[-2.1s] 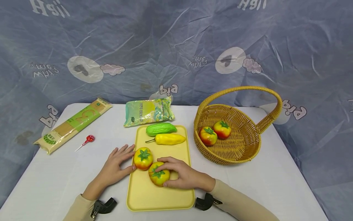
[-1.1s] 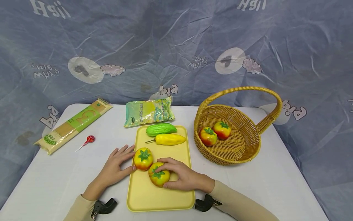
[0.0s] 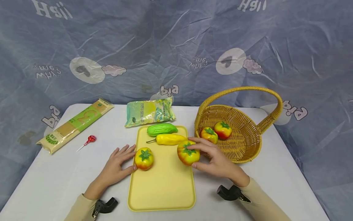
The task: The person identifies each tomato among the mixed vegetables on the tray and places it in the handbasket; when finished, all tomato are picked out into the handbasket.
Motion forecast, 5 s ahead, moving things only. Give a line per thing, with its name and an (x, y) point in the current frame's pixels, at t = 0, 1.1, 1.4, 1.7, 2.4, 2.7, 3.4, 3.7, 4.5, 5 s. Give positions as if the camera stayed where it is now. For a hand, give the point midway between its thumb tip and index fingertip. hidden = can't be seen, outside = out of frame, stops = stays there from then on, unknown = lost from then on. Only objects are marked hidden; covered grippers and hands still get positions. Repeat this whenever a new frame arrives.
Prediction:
yellow-red tomato: (189, 153) (225, 142) (226, 143) (226, 146) (218, 146) (216, 146) (214, 145) stops
right hand: (193, 158) (230, 144) (232, 145) (231, 149) (223, 151) (222, 151) (219, 150) (218, 148) (219, 147) (221, 144)

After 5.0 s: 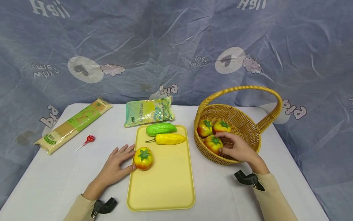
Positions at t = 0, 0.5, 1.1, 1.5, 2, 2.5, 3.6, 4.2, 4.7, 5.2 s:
right hand: (220, 144) (220, 144) (219, 142) (220, 142) (221, 142) (224, 141) (171, 157) (151, 160) (148, 162) (148, 161)

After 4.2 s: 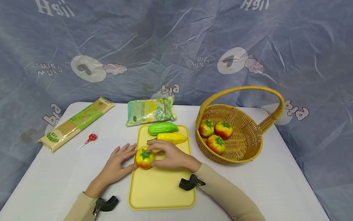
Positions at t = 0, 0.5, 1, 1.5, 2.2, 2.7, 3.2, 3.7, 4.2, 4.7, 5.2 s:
yellow-red tomato: (145, 158) (144, 158) (145, 157) (145, 158) (145, 158) (147, 159) (147, 160) (147, 159) (149, 154) (154, 150) (176, 144)
right hand: (153, 159) (149, 161) (149, 160) (149, 161) (149, 162) (149, 163) (148, 165) (149, 164) (150, 159) (156, 154) (179, 149)

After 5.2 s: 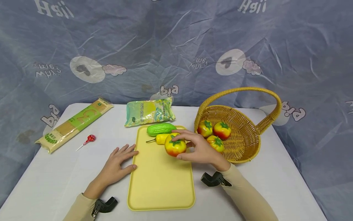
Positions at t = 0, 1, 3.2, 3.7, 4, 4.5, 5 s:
yellow-red tomato: (175, 145) (220, 139) (234, 144) stops
right hand: (178, 150) (223, 142) (239, 147) (239, 146) (238, 146) stops

